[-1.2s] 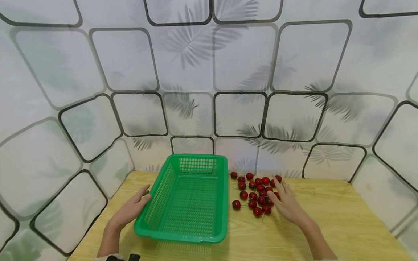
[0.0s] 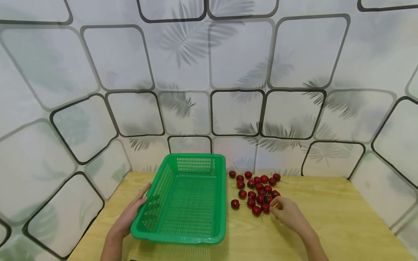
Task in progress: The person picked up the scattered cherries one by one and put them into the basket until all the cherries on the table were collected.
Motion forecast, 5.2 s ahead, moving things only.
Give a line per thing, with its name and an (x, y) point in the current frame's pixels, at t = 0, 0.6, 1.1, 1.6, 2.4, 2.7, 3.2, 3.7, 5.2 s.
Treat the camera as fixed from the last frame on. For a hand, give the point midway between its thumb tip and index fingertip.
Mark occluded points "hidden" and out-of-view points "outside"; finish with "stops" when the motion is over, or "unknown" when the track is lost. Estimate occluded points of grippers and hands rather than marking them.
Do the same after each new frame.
dark red cherry: (257, 211) (257, 211) (255, 212) (259, 212) hidden hidden (223, 195) (196, 217) (199, 234)
right hand: (268, 208) (262, 221) (263, 220) (262, 212) (255, 200) (253, 196) (226, 195) (198, 216) (199, 227)

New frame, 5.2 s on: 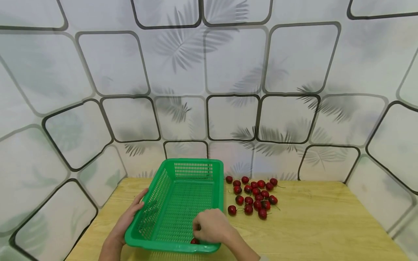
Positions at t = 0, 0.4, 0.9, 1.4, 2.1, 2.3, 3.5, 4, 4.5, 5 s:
dark red cherry: (232, 210) (232, 210) (232, 210) (232, 210) (232, 210) (232, 210) (235, 204) (233, 196) (227, 184) (211, 188)
right hand: (195, 234) (192, 227) (211, 196) (242, 198) (246, 209) (245, 210) (243, 207) (242, 202) (235, 192) (222, 195)

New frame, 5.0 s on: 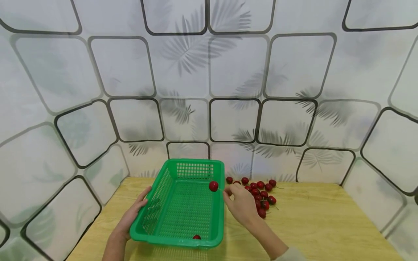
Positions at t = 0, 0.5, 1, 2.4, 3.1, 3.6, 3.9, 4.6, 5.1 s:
dark red cherry: (214, 186) (194, 199) (188, 216) (195, 233) stops
right hand: (223, 193) (206, 203) (201, 215) (207, 227) (204, 224) (198, 220) (195, 217) (197, 197) (228, 188)

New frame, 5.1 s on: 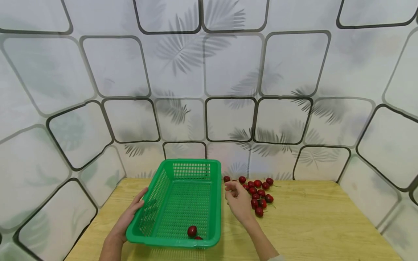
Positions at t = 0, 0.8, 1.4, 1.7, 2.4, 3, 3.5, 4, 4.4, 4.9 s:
dark red cherry: (259, 212) (259, 212) (259, 212) (259, 211) (256, 208) (239, 199) (218, 203) (196, 210) (189, 216) (186, 223)
right hand: (225, 188) (270, 199) (268, 211) (267, 212) (263, 206) (245, 197) (224, 202) (201, 208) (191, 213) (190, 220)

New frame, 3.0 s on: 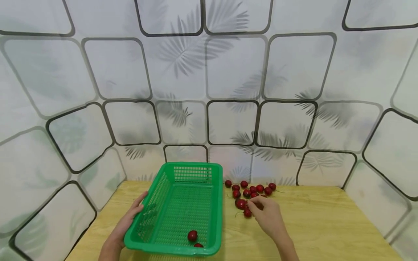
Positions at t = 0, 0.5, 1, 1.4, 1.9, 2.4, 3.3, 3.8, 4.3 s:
dark red cherry: (241, 204) (219, 209) (196, 216) (189, 221) (186, 229) (186, 235) (185, 239) stops
right hand: (247, 203) (225, 208) (201, 213) (191, 219) (190, 225) (194, 231) (195, 232) (191, 229) (190, 226)

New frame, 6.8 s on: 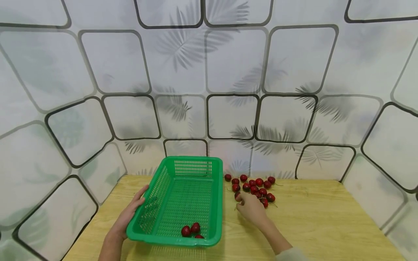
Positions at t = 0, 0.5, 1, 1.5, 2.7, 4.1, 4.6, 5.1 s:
dark red cherry: hidden hidden hidden (245, 196) (208, 190) (187, 219) stops
right hand: (237, 204) (235, 213) (240, 211) (245, 207) (205, 202) (190, 228) (193, 231) (193, 232)

